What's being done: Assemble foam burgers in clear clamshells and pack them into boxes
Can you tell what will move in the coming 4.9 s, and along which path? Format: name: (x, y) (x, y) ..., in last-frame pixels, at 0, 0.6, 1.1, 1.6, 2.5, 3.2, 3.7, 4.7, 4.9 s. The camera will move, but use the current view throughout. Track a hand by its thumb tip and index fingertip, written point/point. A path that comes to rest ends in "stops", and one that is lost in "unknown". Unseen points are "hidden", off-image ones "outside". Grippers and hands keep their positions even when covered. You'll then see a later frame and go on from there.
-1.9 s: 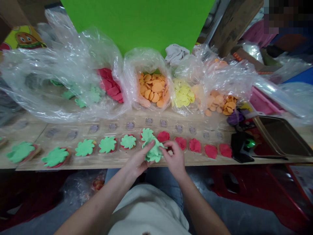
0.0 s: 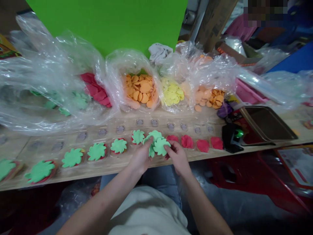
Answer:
stack of green foam lettuce pieces: (152, 147) (167, 159) (166, 157) (170, 150) (182, 151) (183, 153) (177, 142) hidden hidden
green foam lettuce piece: (161, 146) (172, 140) stops
left hand: (154, 136)/(155, 137) (167, 158)/(169, 142) (164, 159)/(169, 140) (177, 142)/(177, 144) (185, 155)/(182, 137) (183, 156)/(184, 140) (184, 144)/(185, 140) (204, 142)/(206, 144) (203, 146)/(201, 146)
right hand: (165, 146)/(165, 145) (178, 142)/(179, 136) (176, 150)/(179, 139) (190, 145)/(187, 145) (191, 150)/(195, 142) (187, 144)/(190, 135) (191, 155)/(190, 147) (203, 147)/(199, 148) (215, 146)/(210, 147)

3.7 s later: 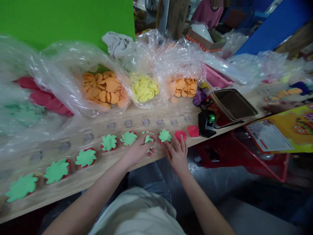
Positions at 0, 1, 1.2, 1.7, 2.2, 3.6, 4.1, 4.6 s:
green foam lettuce piece: hidden (174, 144) (184, 140) (185, 135) (183, 136) hidden hidden (160, 146)
left hand: (155, 142)/(157, 137) (174, 136)/(178, 138) (176, 140)/(176, 139) (178, 145)/(183, 136) (171, 136)/(176, 126) outside outside (25, 138)/(19, 137)
right hand: (168, 151)/(166, 143) (175, 141)/(172, 142) (188, 137)/(184, 139) (186, 135)/(185, 132) (186, 135)/(185, 131) unknown

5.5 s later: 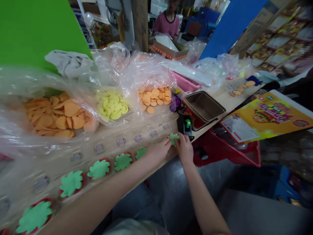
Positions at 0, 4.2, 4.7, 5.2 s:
green foam lettuce piece: (174, 138) (168, 142) stops
left hand: (168, 152)/(173, 144) (150, 145)/(155, 147) (120, 151)/(131, 155) (142, 112)/(145, 108)
right hand: (179, 140)/(179, 134) (171, 132)/(168, 134) unknown

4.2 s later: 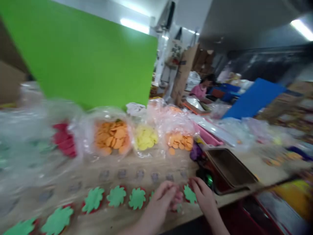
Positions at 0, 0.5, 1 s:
left hand: (177, 186)/(179, 191) (154, 181)/(158, 190) (174, 154)/(176, 151)

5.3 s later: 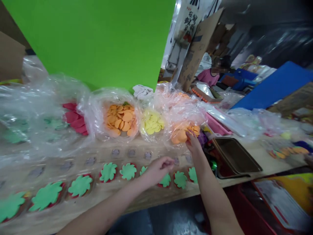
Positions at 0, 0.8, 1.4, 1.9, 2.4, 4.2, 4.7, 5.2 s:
handful of orange foam buns: (180, 136) (162, 166) (159, 178) (164, 182) hidden (156, 188) (145, 187) (140, 188)
orange foam bun disc: hidden hidden (207, 177) (197, 172) (195, 173) stops
orange foam bun disc: hidden hidden hidden hidden hidden (164, 180) (177, 177) (165, 178)
left hand: (173, 165)/(174, 163) (164, 162)/(168, 160) (164, 176)/(168, 172) (171, 180)/(170, 177) unknown
right hand: (187, 130)/(187, 129) (170, 177)/(173, 164) (206, 178)/(205, 171) (200, 173)/(197, 166) (199, 173)/(198, 166) (170, 181)/(170, 176) (181, 173)/(181, 172) (169, 175)/(170, 169)

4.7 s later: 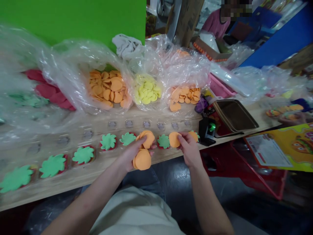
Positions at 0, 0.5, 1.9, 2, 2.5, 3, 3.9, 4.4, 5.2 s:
handful of orange foam buns: (144, 150) (139, 152) (129, 157) (129, 159) (128, 159) (107, 164) (110, 165) (92, 175) (112, 173)
orange foam bun disc: (175, 139) (163, 141) stops
orange foam bun disc: hidden hidden (141, 144) (140, 144) (149, 139) (146, 142) (144, 141) (141, 143) (141, 143)
orange foam bun disc: hidden hidden hidden hidden (135, 142) (116, 144) (120, 146) (128, 136) (125, 140)
left hand: (148, 138)/(152, 138) (147, 142)/(150, 142) (136, 146)/(139, 149) (136, 146)/(139, 150) (131, 143)/(135, 142) (108, 145)/(115, 145) (113, 146)/(121, 148) (97, 149)/(108, 152) (121, 154)/(120, 143)
right hand: (179, 136)/(179, 135) (167, 139)/(167, 133) (143, 142)/(140, 140) (141, 145)/(141, 141) (155, 135)/(152, 136) (147, 141)/(145, 136) (149, 141)/(148, 135) (133, 135)/(135, 131) (148, 151)/(152, 142)

